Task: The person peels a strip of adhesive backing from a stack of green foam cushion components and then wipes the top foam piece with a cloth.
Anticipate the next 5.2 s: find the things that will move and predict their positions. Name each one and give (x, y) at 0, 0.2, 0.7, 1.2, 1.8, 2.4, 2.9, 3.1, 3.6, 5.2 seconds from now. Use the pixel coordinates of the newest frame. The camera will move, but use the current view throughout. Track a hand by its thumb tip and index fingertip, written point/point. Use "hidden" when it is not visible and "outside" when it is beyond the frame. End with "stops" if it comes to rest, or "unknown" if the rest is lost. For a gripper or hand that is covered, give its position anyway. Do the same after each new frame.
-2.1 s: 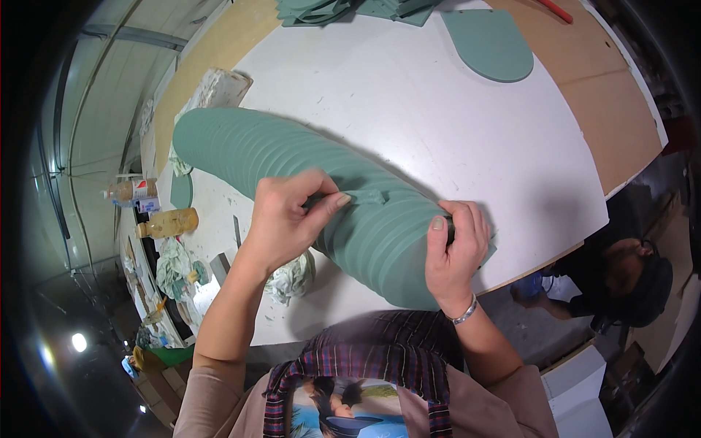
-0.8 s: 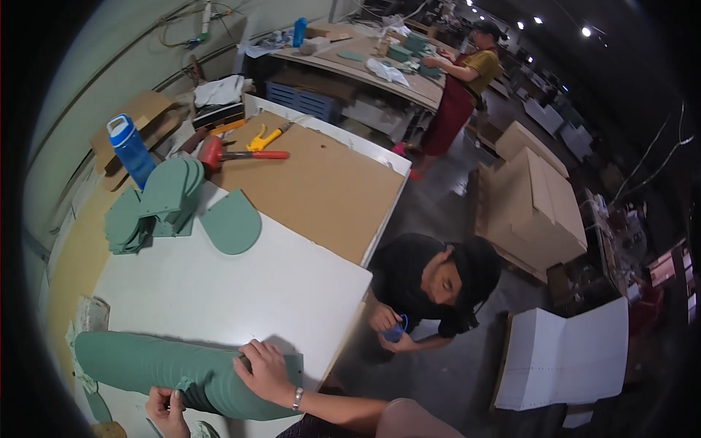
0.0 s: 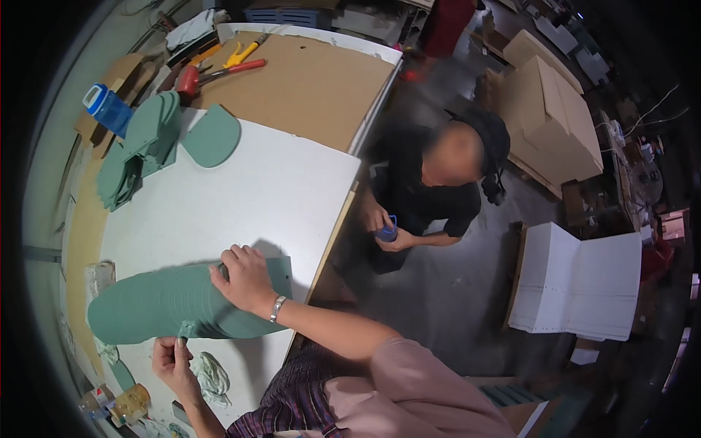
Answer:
long stack of green rounded panels: (184, 300) (177, 301) (170, 306) (168, 301) (164, 295) (171, 301) (173, 302) (174, 304) (176, 305) (166, 301)
small green-coated strip: (186, 331) (185, 338) (197, 363) (192, 323) (182, 312) (172, 287) (180, 284) (185, 284) (184, 279) (179, 297)
left hand: (176, 337)/(179, 346) (177, 346)/(180, 354) (191, 373)/(195, 377) (193, 334)/(195, 335) (179, 323)/(181, 325) (165, 296)/(165, 291) (171, 287)/(167, 289) (173, 287)/(169, 287) (173, 282)/(169, 281) (169, 301)/(166, 302)
right hand: (215, 267)/(228, 265) (214, 264)/(227, 264) (227, 254)/(235, 256) (232, 246)/(241, 250) (230, 250)/(240, 253) (229, 264)/(234, 260) (228, 270)/(233, 261) stops

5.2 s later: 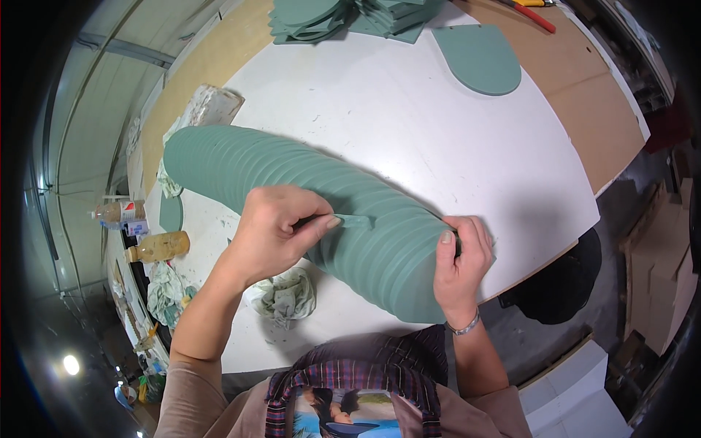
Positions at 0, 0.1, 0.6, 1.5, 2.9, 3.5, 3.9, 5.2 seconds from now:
long stack of green rounded panels: (315, 203) (318, 201) (317, 201) (315, 204) (299, 195) (299, 194) (297, 192) (308, 164)
small green-coated strip: (353, 221) (358, 214) (344, 217) (341, 249) (285, 230) (289, 211) (265, 204) (208, 291)
left hand: (333, 216)/(325, 213) (335, 215)/(328, 212) (325, 217)/(313, 214) (326, 253)/(318, 250) (289, 241)/(283, 240) (292, 221)/(287, 222) (270, 213)/(270, 214) (227, 288)/(229, 282)
right hand: (442, 231)/(448, 221) (443, 231)/(449, 221) (441, 230)/(446, 222) (445, 231)/(447, 222) (454, 230)/(453, 223) (456, 233)/(454, 224) (454, 231)/(451, 222) (479, 208)/(469, 208)

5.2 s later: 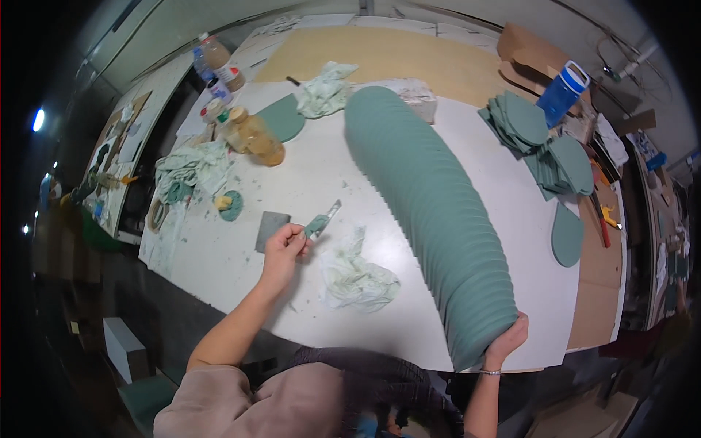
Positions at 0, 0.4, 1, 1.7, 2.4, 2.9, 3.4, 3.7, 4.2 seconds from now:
long stack of green rounded panels: (440, 208) (460, 207) (459, 210) (448, 225) (448, 216) (450, 214) (454, 220) stops
small green-coated strip: (315, 227) (240, 214) (225, 228) stops
left hand: (307, 234)/(312, 230) (240, 219)/(241, 217) (391, 250)/(405, 222) (429, 272)/(489, 252) (410, 311)/(418, 275) (424, 281)/(420, 245) (432, 276)/(431, 239) (420, 256)/(414, 221) (418, 252)/(407, 216)
right hand: (523, 316)/(512, 313) (537, 319)/(525, 315) (534, 315)/(529, 310) (487, 324)/(519, 320) (497, 328)/(527, 322) (509, 330)/(537, 318) (501, 326)/(512, 300) stops

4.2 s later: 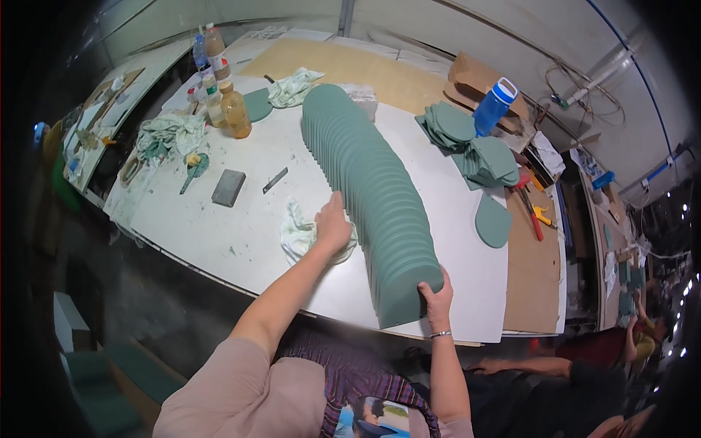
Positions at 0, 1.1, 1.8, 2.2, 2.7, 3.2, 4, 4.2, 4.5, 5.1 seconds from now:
left hand: (343, 221)/(336, 190) (336, 220)/(335, 183) (335, 213)/(338, 176) (329, 211)/(332, 178) (325, 205)/(337, 174) (327, 204)/(337, 174) (306, 252)/(322, 237) stops
right hand: (417, 283)/(432, 266) (375, 304)/(417, 297) (363, 300)/(410, 296) (367, 300)/(413, 300) (367, 303)/(414, 300) (365, 303)/(414, 298) (360, 300)/(409, 297) (360, 298)/(408, 296) unknown

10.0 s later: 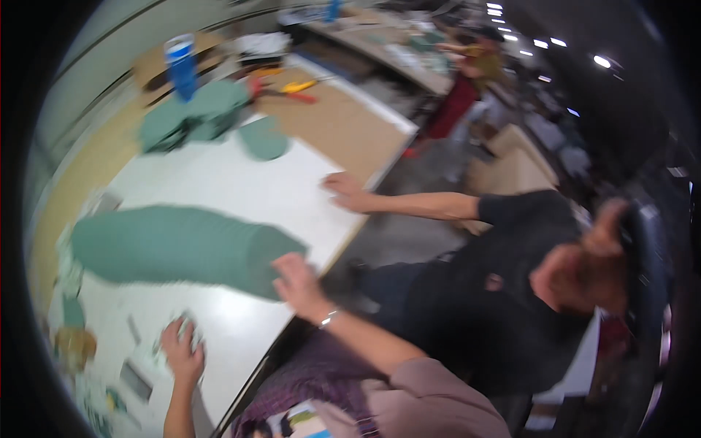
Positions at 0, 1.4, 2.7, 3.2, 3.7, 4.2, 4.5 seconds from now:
long stack of green rounded panels: (184, 246) (223, 235) (190, 246) (185, 242) stops
left hand: (200, 346)/(190, 325) (253, 247)/(259, 228) (265, 254)/(271, 232) (259, 265)/(260, 240) (260, 267)/(262, 243) (267, 267)/(266, 243) (278, 265)/(276, 233)
right hand: (279, 282)/(277, 265) (293, 282)/(303, 255) (289, 312)/(296, 293) (287, 301)/(297, 287) (295, 299)/(300, 287) stops

